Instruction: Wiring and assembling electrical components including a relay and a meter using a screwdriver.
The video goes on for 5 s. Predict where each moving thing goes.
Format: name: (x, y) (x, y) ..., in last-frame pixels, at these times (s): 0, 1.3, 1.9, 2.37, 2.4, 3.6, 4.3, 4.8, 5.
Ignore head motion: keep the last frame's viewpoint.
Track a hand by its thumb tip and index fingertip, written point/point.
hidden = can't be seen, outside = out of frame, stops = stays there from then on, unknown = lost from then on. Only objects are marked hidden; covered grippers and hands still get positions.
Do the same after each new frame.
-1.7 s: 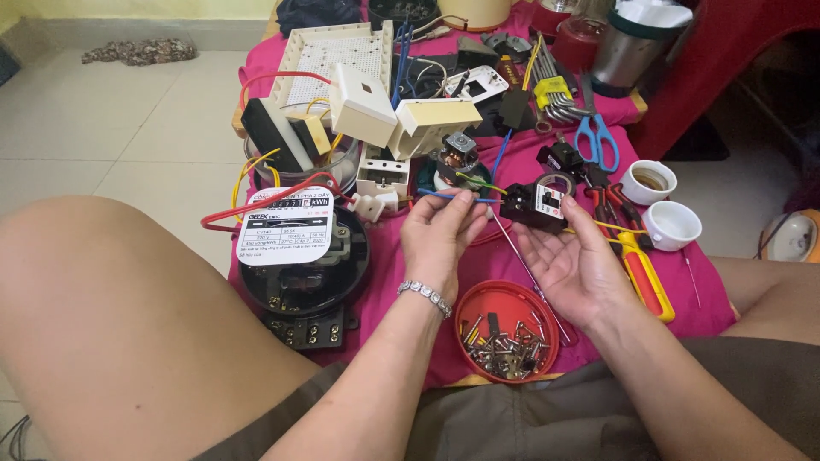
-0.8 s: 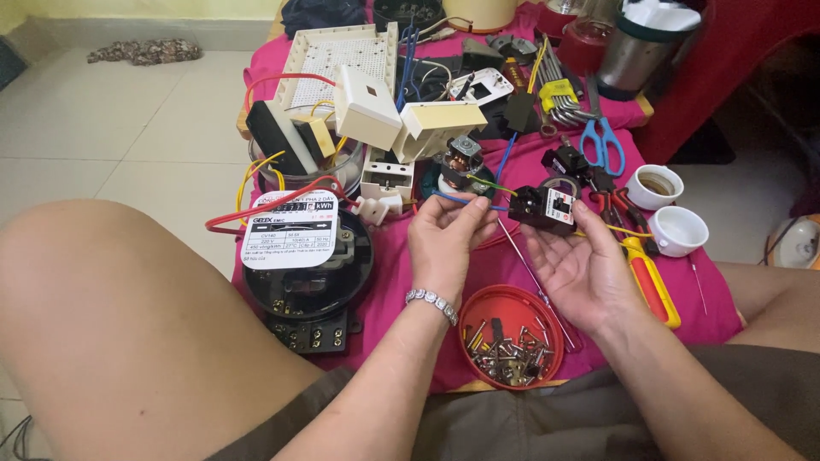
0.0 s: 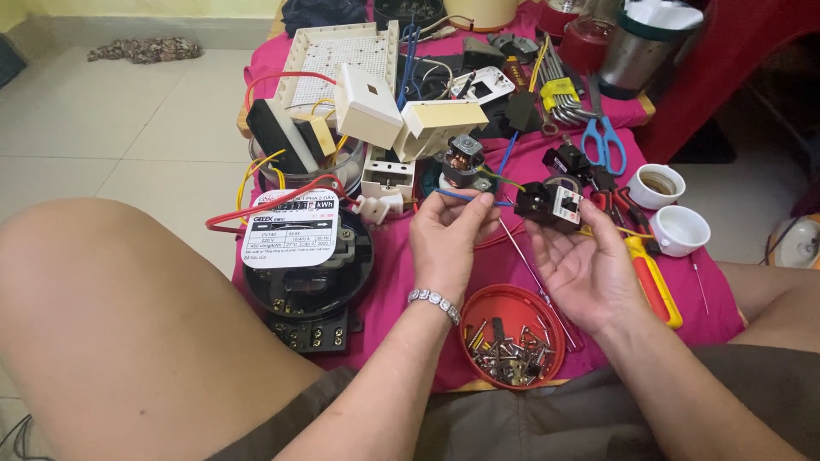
black relay with yellow wires: (550, 206) (536, 205) (546, 203) (550, 202) (548, 201) (570, 197) (552, 206) (526, 214) (527, 215)
short blue wire: (471, 199) (461, 202) (455, 205) (468, 196) (468, 196) (472, 189) (450, 167) (459, 194) (458, 195)
left hand: (488, 198)/(478, 195) (481, 204)/(472, 199) (466, 200)/(459, 201) (485, 196)/(483, 195) (486, 197)/(483, 195) (487, 188)/(479, 185) (477, 174)/(464, 170) (476, 197)/(464, 193) (471, 197)/(456, 195)
right hand: (590, 197)/(557, 213) (568, 208)/(570, 212) (587, 195)/(560, 210) (599, 180)/(560, 198) (599, 179)/(559, 196) (615, 177)/(574, 191) (590, 190)/(559, 207) (565, 195)/(538, 214) (559, 197)/(535, 216)

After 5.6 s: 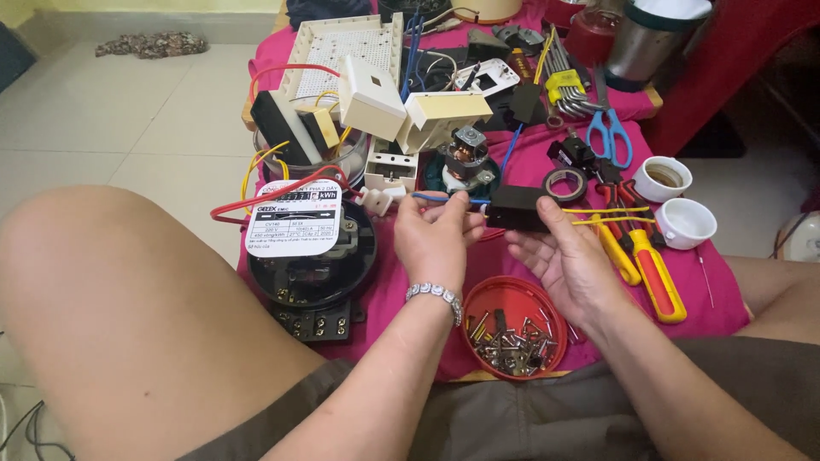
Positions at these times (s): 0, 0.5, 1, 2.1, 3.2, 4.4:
black relay with yellow wires: (518, 207) (512, 203) (508, 204) (521, 202) (527, 202) (543, 187)
short blue wire: (450, 200) (436, 207) (436, 218) (447, 196) (465, 181) (470, 179)
left hand: (461, 195)/(445, 196) (449, 203)/(442, 206) (447, 210)/(442, 216) (476, 199)/(463, 195) (471, 186)/(462, 183) (509, 215)/(502, 201)
right hand: (544, 194)/(540, 216) (522, 213)/(530, 194) (516, 216)/(528, 192) (540, 207)/(543, 215) (561, 195)/(534, 209) (555, 207)/(557, 196)

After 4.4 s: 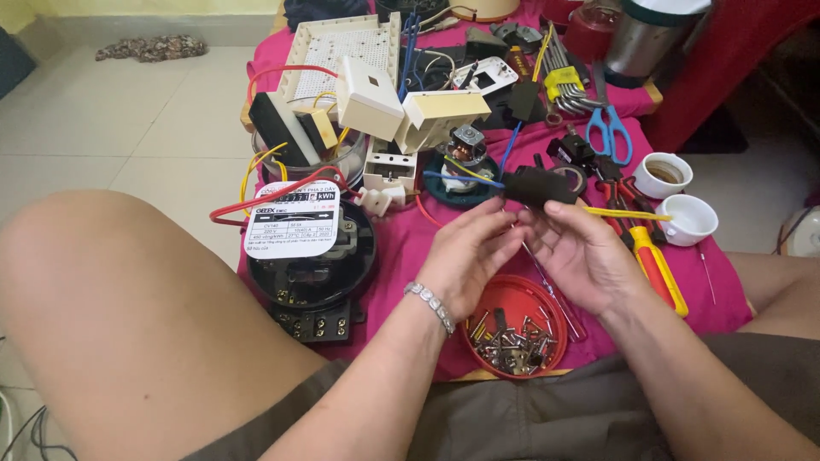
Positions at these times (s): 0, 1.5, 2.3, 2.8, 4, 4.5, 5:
black relay with yellow wires: (539, 187) (509, 205) (531, 162) (498, 194) (484, 214) (467, 205) (482, 217)
short blue wire: (466, 179) (426, 211) (431, 197) (435, 188) (419, 163) (402, 158) (423, 153)
blue-handled long screwdriver: hidden hidden hidden (590, 293) (607, 296) (624, 313) (630, 312)
left hand: (506, 215)/(499, 201) (486, 200)/(461, 202) (457, 205)/(474, 197) (466, 182)/(479, 164) (449, 186)/(472, 177) (432, 172)/(453, 165) (447, 178)/(472, 174)
right hand: (551, 207)/(553, 196) (522, 247)/(532, 173) (510, 203)/(533, 163) (473, 229)/(498, 193) (593, 282)/(581, 270) (653, 331)/(614, 313) (656, 331)/(620, 313)

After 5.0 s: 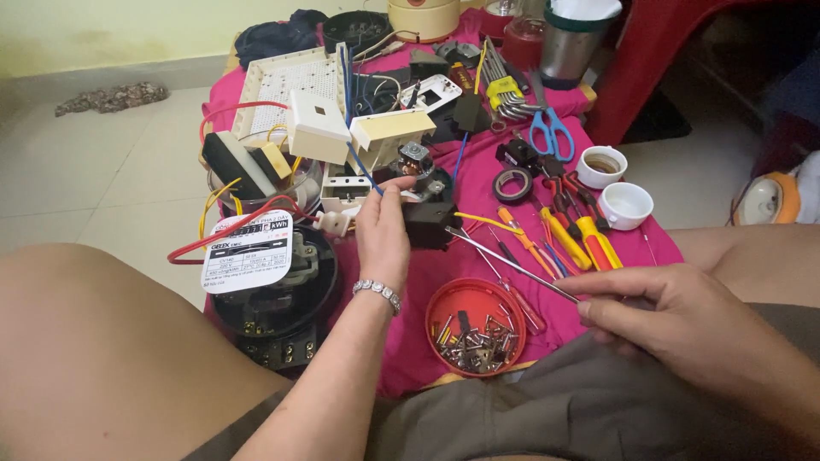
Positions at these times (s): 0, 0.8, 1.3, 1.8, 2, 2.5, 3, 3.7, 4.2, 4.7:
black relay with yellow wires: (429, 223) (437, 235) (414, 220) (420, 217) (415, 214) (408, 210) (413, 213) (418, 212) (422, 213) (415, 204)
short blue wire: (365, 169) (391, 169) (345, 165) (345, 169) (342, 179) (340, 188) (341, 182) (344, 175) (346, 169) (338, 172)
blue-handled long screwdriver: (568, 296) (569, 295) (588, 281) (496, 275) stops
orange tester screwdriver: (525, 241) (525, 241) (525, 241) (525, 241) (506, 228) (541, 193) (492, 240) (490, 232) (464, 241) (476, 219)
left hand: (391, 190)/(415, 183) (406, 193)/(426, 191) (372, 189)/(394, 182) (381, 187)/(401, 174) (379, 193)/(395, 180) (372, 191)/(385, 180) (374, 192)/(392, 178) stops
right hand: (592, 311)/(561, 298) (608, 316)/(578, 299) (609, 292)/(597, 283) (518, 252)/(513, 251) (518, 246)/(526, 242) (541, 198)/(537, 198) (493, 249)/(482, 224) (495, 229)/(488, 214) (479, 239)/(479, 226) (493, 225)/(489, 212)

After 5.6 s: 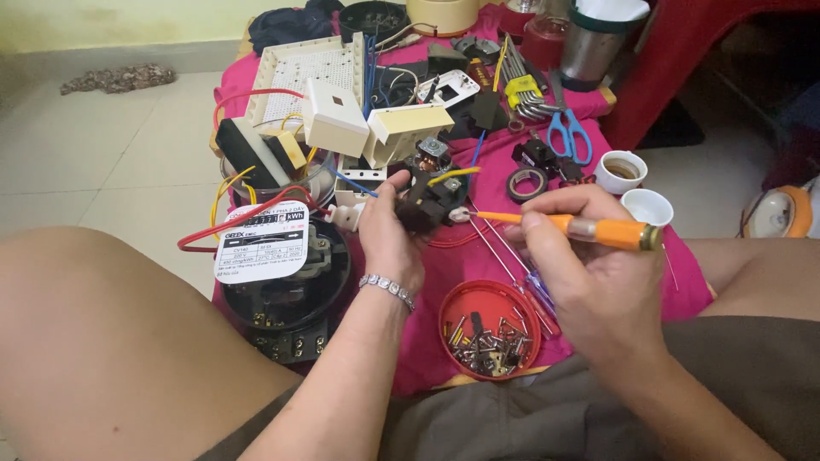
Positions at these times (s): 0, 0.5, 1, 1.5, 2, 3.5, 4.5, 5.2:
black relay with yellow wires: (428, 201) (370, 194) (397, 191) (424, 190) (429, 193) (431, 198) (436, 201) (430, 197)
short blue wire: (354, 183) (349, 188) (345, 193) (346, 167) (346, 161) (350, 166) (356, 157) (348, 168)
orange tester screwdriver: (566, 227) (549, 235) (533, 242) (538, 238) (542, 236) (547, 221) (552, 226) (565, 226)
left hand: (386, 187)/(402, 173) (383, 189)/(380, 172) (381, 190)/(391, 182) (381, 171)/(399, 156) (384, 174)/(404, 157) (384, 178)/(403, 160) (385, 174)/(408, 160) (381, 175)/(399, 159)
right hand: (533, 227)/(531, 214) (521, 238)/(518, 215) (504, 254)/(503, 221) (528, 241)/(510, 214) (530, 227)/(512, 211) (542, 200)/(522, 207) (530, 204)/(522, 224) (558, 204)/(536, 206)

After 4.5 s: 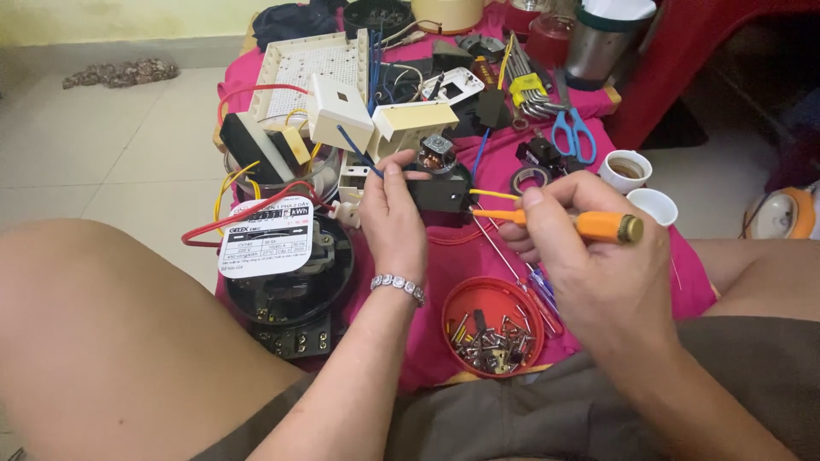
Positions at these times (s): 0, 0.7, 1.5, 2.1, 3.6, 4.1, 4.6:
black relay with yellow wires: (439, 197) (433, 194) (423, 188) (483, 178) (492, 197) stops
short blue wire: (360, 152) (351, 163) (361, 182) (430, 180) (406, 146) (420, 156) (432, 160)
orange tester screwdriver: (557, 222) (570, 221) (499, 237) stops
left hand: (389, 170)/(412, 156) (385, 172)/(403, 155) (403, 175)/(411, 176) (453, 181)/(467, 180) (434, 160)/(436, 153) (451, 169)/(447, 164) (462, 175)/(457, 168)
right hand: (535, 200)/(527, 220) (563, 200)/(541, 202) (529, 248)/(510, 208) (479, 217)/(494, 168) (497, 233)/(514, 183) (498, 226)/(518, 177) (498, 227)/(518, 176)

